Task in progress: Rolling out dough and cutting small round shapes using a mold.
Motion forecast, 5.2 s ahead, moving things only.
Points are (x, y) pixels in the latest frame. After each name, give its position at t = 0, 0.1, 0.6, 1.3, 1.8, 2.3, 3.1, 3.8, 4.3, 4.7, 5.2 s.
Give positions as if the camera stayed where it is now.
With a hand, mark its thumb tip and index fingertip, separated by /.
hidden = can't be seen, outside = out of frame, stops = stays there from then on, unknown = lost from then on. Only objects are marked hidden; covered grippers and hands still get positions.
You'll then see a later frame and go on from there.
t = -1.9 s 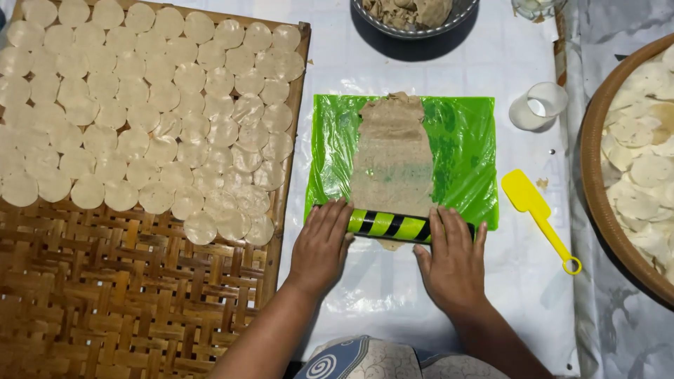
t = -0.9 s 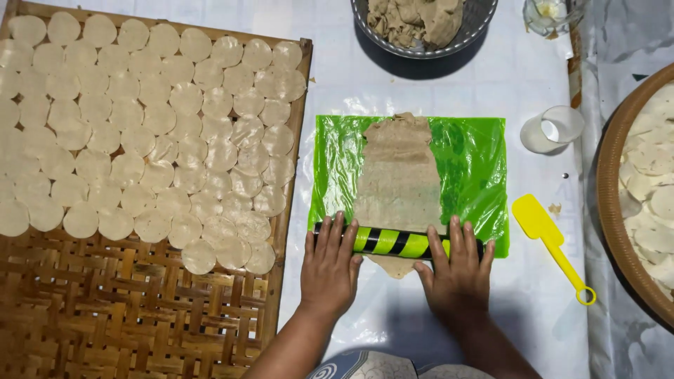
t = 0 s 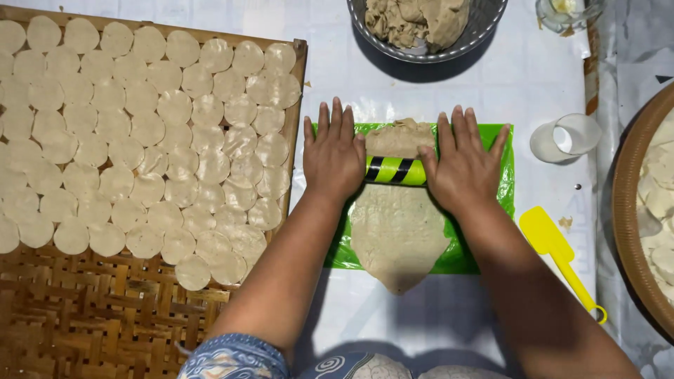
green and black striped rolling pin: (400, 171) (400, 165) (407, 151) (400, 151) (400, 155) (398, 180) (400, 117) (395, 160) (404, 210) (401, 222) (405, 232)
left hand: (363, 135)/(348, 110) (366, 126)/(350, 103) (357, 134)/(343, 108) (356, 127)/(342, 102) (365, 135)/(345, 101) (361, 205)/(343, 168) (356, 74)/(337, 46) (348, 174)/(343, 143) (377, 153)/(371, 136) (357, 185)/(357, 164) (366, 209)/(361, 174)
right hand: (419, 144)/(441, 118) (418, 135)/(435, 110) (419, 146)/(452, 119) (417, 141)/(448, 114) (418, 145)/(452, 107) (416, 216)/(446, 174) (424, 82)/(452, 67) (427, 174)/(433, 142) (424, 195)/(441, 173) (441, 236)/(433, 206) (427, 206)/(435, 183)

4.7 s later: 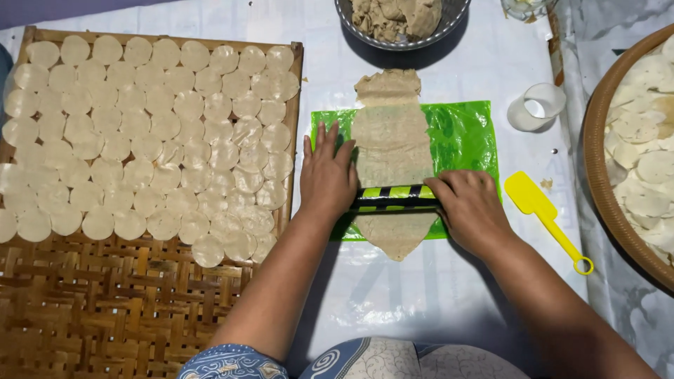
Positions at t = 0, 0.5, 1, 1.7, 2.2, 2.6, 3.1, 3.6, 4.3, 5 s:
green and black striped rolling pin: (398, 198) (403, 208) (404, 243) (349, 224) (301, 222) (295, 221) (303, 227) (306, 225) (426, 231) (509, 219)
yellow plastic spatula: (547, 218) (547, 218) (547, 218) (548, 235) (415, 263) (469, 267) (462, 149) (434, 107) (507, 142) (507, 142)
small rounded dough scrap: hidden hidden hidden hidden hidden (388, 271) (388, 271) (388, 271) (388, 271) (407, 259)
left hand: (353, 164)/(352, 144) (364, 186)/(357, 154) (370, 246)/(363, 214) (339, 287)/(332, 262) (311, 271)/(302, 242) (323, 269)/(309, 238) (325, 285)/(311, 253) (322, 285)/(311, 254) (410, 314)/(409, 275) (414, 278)/(408, 263)
right hand: (438, 210)/(429, 180) (422, 180)/(430, 160) (425, 245)/(438, 209) (541, 229)/(539, 208) (397, 260)/(402, 261) (451, 262)/(453, 264) (448, 150)/(446, 145) (414, 112)/(417, 108) (416, 240)/(418, 213) (495, 235)/(529, 202)

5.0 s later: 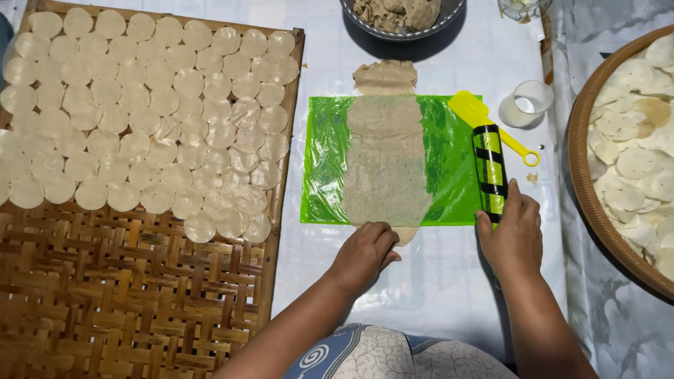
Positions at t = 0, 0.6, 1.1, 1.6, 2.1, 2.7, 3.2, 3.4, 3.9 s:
green and black striped rolling pin: (494, 200) (498, 198) (496, 199) (498, 196) (500, 186) (494, 189) (489, 187) (398, 177) (372, 188)
small rounded dough scrap: (396, 235) (329, 202) (346, 180) (349, 202) hidden hidden hidden hidden hidden
ragged dough scrap: (384, 76) (384, 76) (384, 76) (384, 76) (399, 68) (338, 143) (336, 170) stops
left hand: (401, 254)/(396, 240) (317, 197)/(321, 186) (343, 187)/(345, 182) (351, 130)/(349, 114) (388, 74)/(388, 59) (330, 153)/(322, 136) (312, 173)/(297, 156) (284, 145)/(291, 131) (327, 160)/(322, 133)
right hand: (481, 215)/(513, 184) (486, 213)/(518, 181) (481, 212)/(520, 179) (486, 214)/(524, 185) (488, 207)/(524, 177) (483, 210)/(518, 181) (491, 227)/(512, 195) (429, 206)/(423, 168) (377, 185)/(399, 159)

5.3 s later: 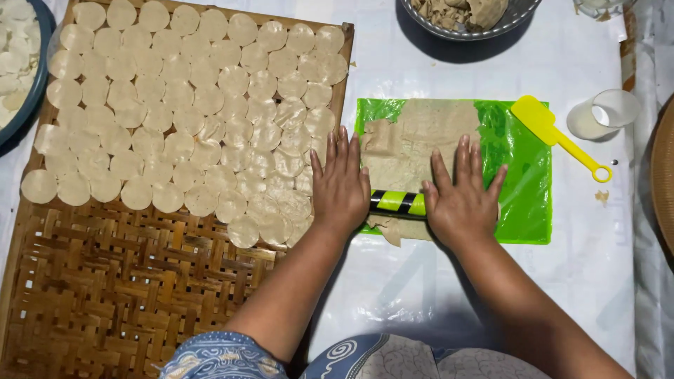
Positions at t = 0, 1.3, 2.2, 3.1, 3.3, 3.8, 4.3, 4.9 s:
green and black striped rolling pin: (405, 204) (418, 146) (423, 120) (421, 139) (421, 145) (419, 145) (423, 119) (418, 94)
left hand: (365, 169)/(354, 136) (386, 97)/(372, 76) (368, 66)/(358, 43) (369, 109)/(357, 81) (370, 130)/(356, 99) (371, 132)/(357, 102) (373, 94)/(355, 73) (356, 44)/(339, 9)
right hand: (425, 182)/(435, 155) (436, 104)/(447, 85) (426, 143)/(428, 111) (422, 122)/(441, 97) (419, 146)/(444, 110) (417, 149)/(438, 112) (417, 117)/(446, 87) (439, 122)/(443, 93)

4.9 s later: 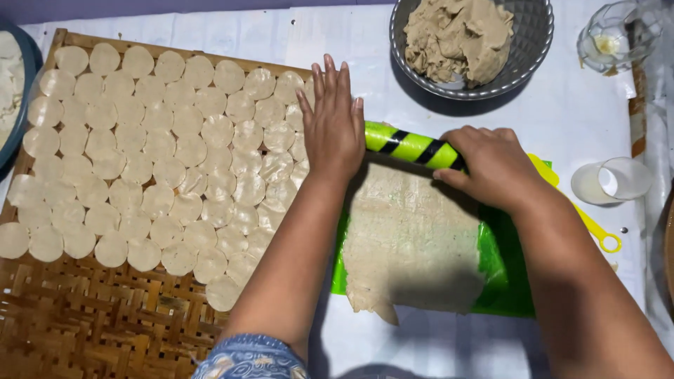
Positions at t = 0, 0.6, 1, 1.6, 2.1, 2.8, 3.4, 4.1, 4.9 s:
green and black striped rolling pin: (419, 148) (438, 210) (433, 219) (428, 206) (447, 229) (442, 231) (450, 195) (421, 220) (418, 250)
left hand: (357, 99)/(342, 64) (395, 186)/(381, 155) (381, 203)/(369, 171) (384, 179)/(374, 152) (391, 218)/(375, 186) (379, 213)/(367, 181) (397, 192)/(385, 158) (323, 165)/(309, 146) (363, 240)/(354, 212)
right hand: (441, 176)/(445, 147) (430, 198)/(456, 171) (415, 222)/(448, 186) (415, 219)/(419, 181) (423, 236)/(452, 198) (411, 241)/(442, 203) (415, 217)/(444, 178) (420, 239)/(415, 203) (416, 262)/(425, 225)

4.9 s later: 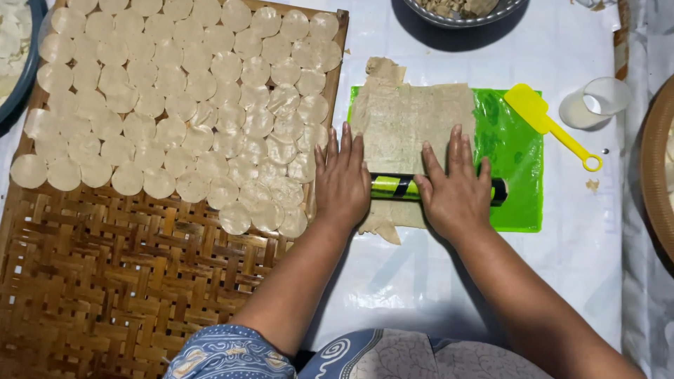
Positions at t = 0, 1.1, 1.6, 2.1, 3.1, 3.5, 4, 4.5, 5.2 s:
green and black striped rolling pin: (417, 187) (410, 229) (411, 188) (419, 194) (495, 176) (499, 187) stops
yellow plastic spatula: (551, 125) (551, 125) (551, 125) (551, 125) (551, 125) (560, 136) (398, 235) (454, 238) (468, 111)
left hand: (360, 172)/(352, 147) (368, 213)/(360, 183) (373, 203)/(371, 170) (387, 149)/(372, 121) (377, 263)/(376, 232) (375, 263)/(379, 237) stops
right hand: (413, 192)/(422, 156) (429, 213)/(441, 181) (445, 208)/(440, 172) (438, 152)/(449, 132) (511, 202)/(529, 186) (561, 154)/(566, 133) (401, 235)/(397, 234) (470, 240)/(453, 239) (469, 117)/(471, 115)

